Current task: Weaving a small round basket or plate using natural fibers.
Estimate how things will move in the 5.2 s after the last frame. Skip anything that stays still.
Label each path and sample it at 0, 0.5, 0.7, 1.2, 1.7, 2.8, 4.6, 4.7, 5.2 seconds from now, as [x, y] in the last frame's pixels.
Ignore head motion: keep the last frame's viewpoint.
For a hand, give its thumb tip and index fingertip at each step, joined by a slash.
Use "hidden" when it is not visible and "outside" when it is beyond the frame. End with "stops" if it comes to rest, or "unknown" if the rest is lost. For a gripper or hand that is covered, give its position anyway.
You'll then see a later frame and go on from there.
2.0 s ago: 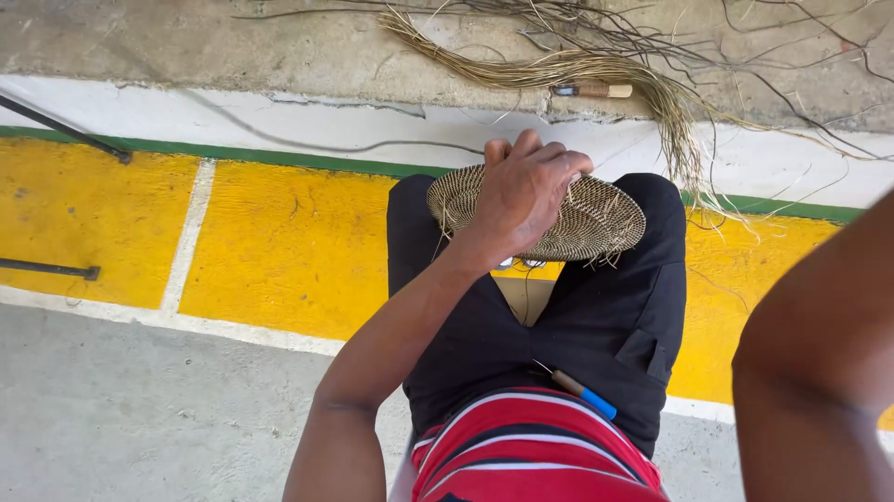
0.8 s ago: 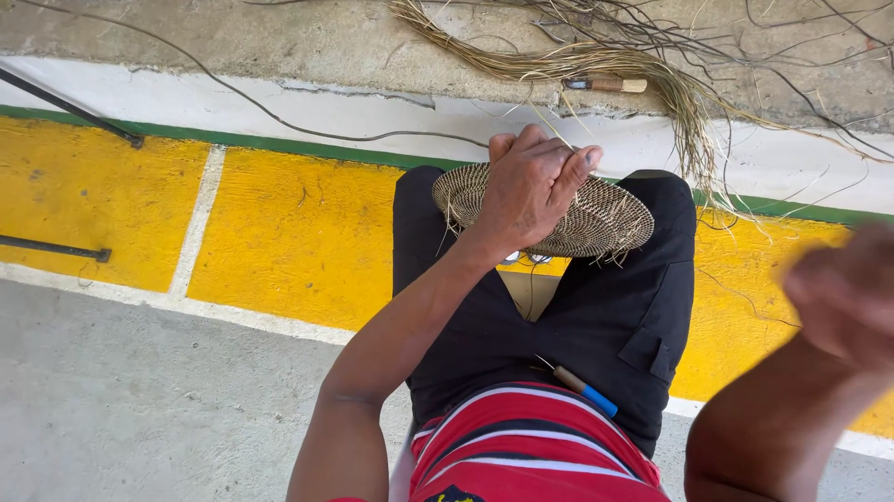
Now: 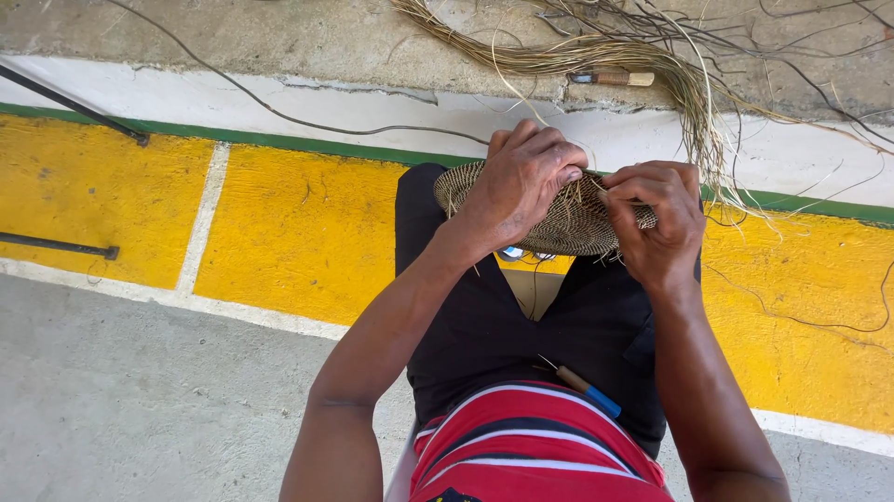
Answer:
round woven fiber plate: [545, 209] [545, 212] [544, 218] [547, 232] [546, 222] [547, 220] [549, 211] [552, 212] [544, 220]
pale weaving fiber strand: [703, 77] [667, 120] [666, 215] [639, 227] [671, 286] [590, 71] [673, 275] [677, 104] [657, 180]
left hand: [573, 178]/[581, 167] [577, 185]/[579, 171] [571, 199]/[572, 182] [569, 228]/[551, 212] [578, 211]/[572, 193] [575, 207]/[603, 194] [582, 178]/[596, 169] [583, 178]/[595, 168] [591, 189]/[578, 193]
right hand: [601, 190]/[617, 191] [589, 202]/[600, 195] [594, 212]/[611, 195] [594, 227]/[611, 224] [620, 150]/[624, 154] [699, 28]/[676, 60] [788, 170]/[770, 160] [691, 182]/[695, 154] [621, 214]/[609, 217]

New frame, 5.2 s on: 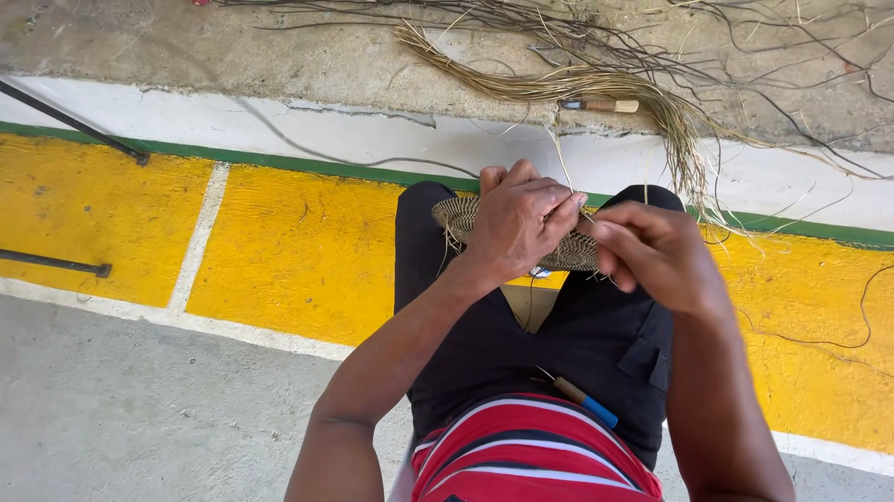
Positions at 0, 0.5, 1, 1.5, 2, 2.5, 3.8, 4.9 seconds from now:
pale weaving fiber strand: [644, 195] [584, 149] [520, 100] [654, 241] [658, 261] [681, 78] [650, 235] [642, 285]
left hand: [582, 202]/[570, 206] [586, 209]/[574, 204] [561, 208]/[581, 193] [562, 208]/[585, 188] [565, 207]/[588, 185] [558, 212]/[586, 191] [563, 204]/[575, 191] [567, 207]/[595, 189]
right hand: [610, 227]/[599, 230] [731, 261]/[730, 253] [589, 217]/[602, 212] [582, 216]/[587, 209] [582, 215]/[589, 204] [577, 222]/[583, 211] [592, 159]/[589, 154] [590, 175]/[581, 165]

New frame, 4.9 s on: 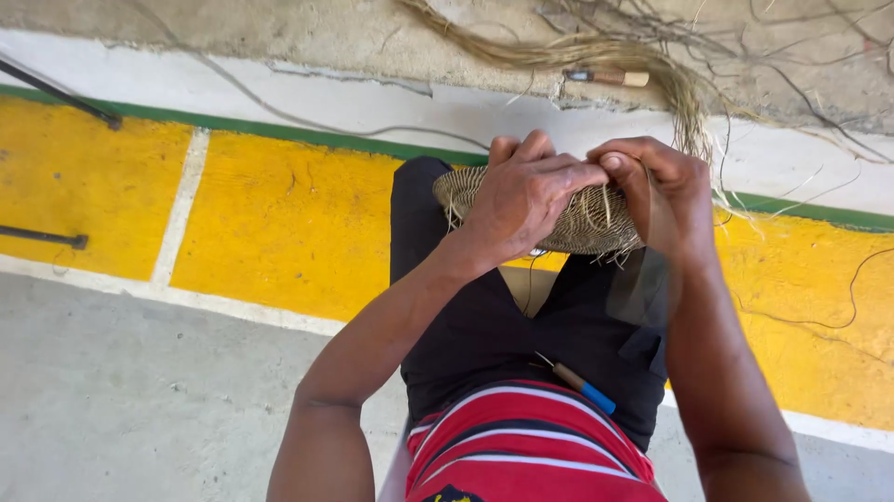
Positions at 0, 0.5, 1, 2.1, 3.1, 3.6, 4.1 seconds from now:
pale weaving fiber strand: [650, 279] [683, 108] hidden [689, 142] [673, 121] [665, 334] [733, 338]
left hand: [574, 196]/[604, 178] [575, 198]/[602, 187] [578, 180]/[582, 165] [570, 184]/[571, 170] [569, 188]/[569, 174] [569, 215]/[567, 199] [573, 204]/[586, 189]
right hand: [599, 162]/[588, 152] outside unknown

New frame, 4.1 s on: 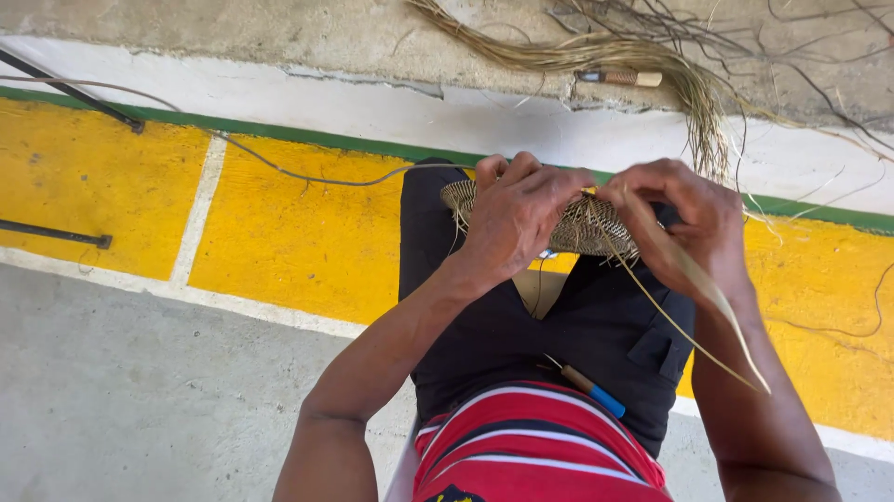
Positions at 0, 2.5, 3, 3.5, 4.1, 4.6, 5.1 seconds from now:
round woven fiber plate: [549, 218] [556, 188] [554, 174] [560, 209] [565, 226] [568, 231] [565, 220]
blue-handled awl: [590, 389] [590, 389] [590, 389] [614, 294] [619, 266] stops
pale weaving fiber strand: [733, 335] [710, 82] [601, 103] [620, 86] [679, 196] [673, 158] [654, 162]
left hand: [575, 200]/[588, 184] [574, 135]/[594, 130] [580, 118]/[596, 112] [588, 191]/[578, 168] [596, 222]/[586, 205] [597, 234]/[590, 220] [595, 231]/[590, 222]
right hand: [624, 184]/[630, 175] outside [594, 334]/[590, 317] [608, 306]/[595, 275] [606, 271]/[604, 234] [605, 274]/[609, 246] [604, 270]/[608, 243]

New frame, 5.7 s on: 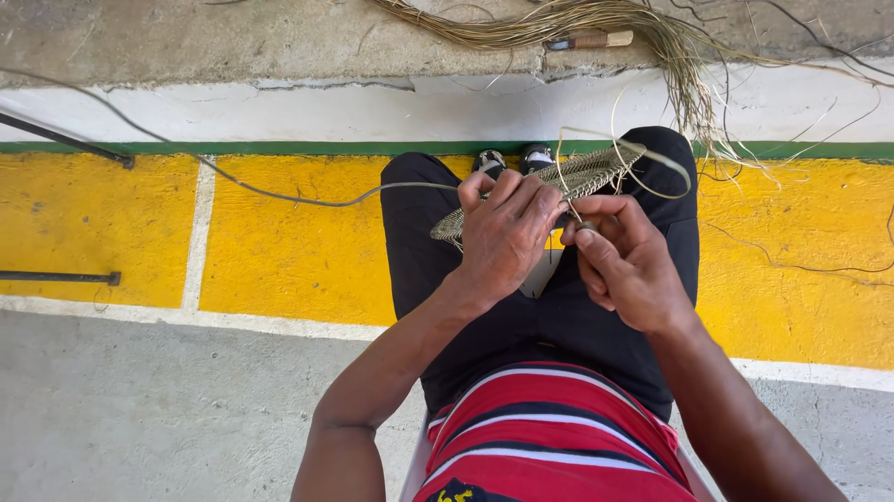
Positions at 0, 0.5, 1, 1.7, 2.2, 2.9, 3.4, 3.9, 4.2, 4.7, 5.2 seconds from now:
round woven fiber plate: [536, 192] [530, 195] [530, 201] [528, 200] [530, 199] [533, 201] [533, 196] [519, 223] [524, 214] [529, 234] [533, 207]
blue-handled awl: [587, 236] [569, 233] [568, 237] [561, 246] [561, 243] [557, 246] [563, 253] [579, 369] [588, 357] stops
pale weaving fiber strand: [622, 146] [571, 116] [602, 147] [591, 140] [599, 120] [608, 132] [596, 149] [609, 135] [647, 149] [641, 170] [623, 116]
left hand: [565, 206]/[556, 199] [542, 199]/[526, 181] [542, 210]/[526, 194] [533, 214]/[527, 189] [532, 218]/[532, 193] [532, 216]/[533, 197] [533, 210]/[533, 191] [541, 219]/[538, 194] [544, 245]/[534, 224] [540, 257]/[530, 240] [551, 201]/[515, 203]
right hand: [580, 238]/[580, 208] [563, 239]/[553, 200] [566, 241]/[553, 213] [556, 249]/[544, 213] [553, 248]/[544, 212] [548, 247]/[544, 218] [554, 242]/[546, 221] [603, 376]/[588, 360] [579, 246]/[588, 225] [591, 254]/[602, 235] [582, 204]/[596, 190]

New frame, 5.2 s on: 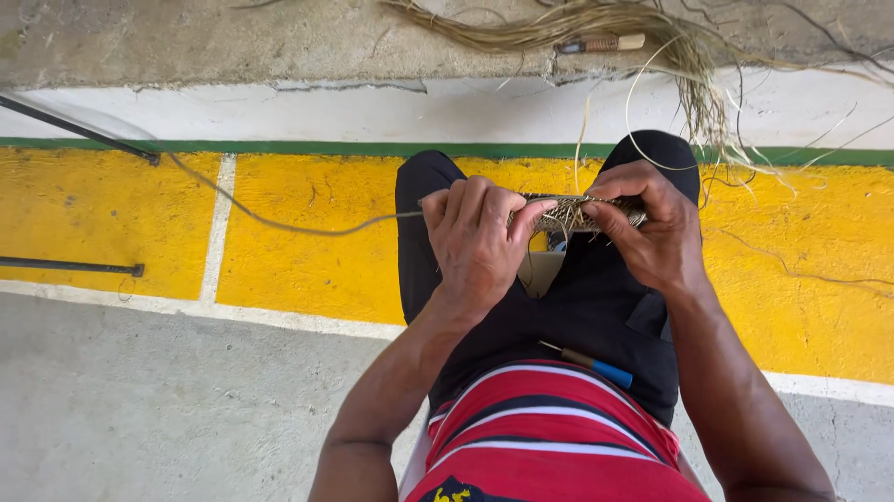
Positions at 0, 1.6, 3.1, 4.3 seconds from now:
round woven fiber plate: [538, 213] [528, 182] stops
pale weaving fiber strand: [630, 125] hidden [742, 36] [697, 52]
left hand: [556, 208]/[520, 209] [564, 131]/[582, 121] [571, 114]/[570, 119] [572, 132]/[571, 123]

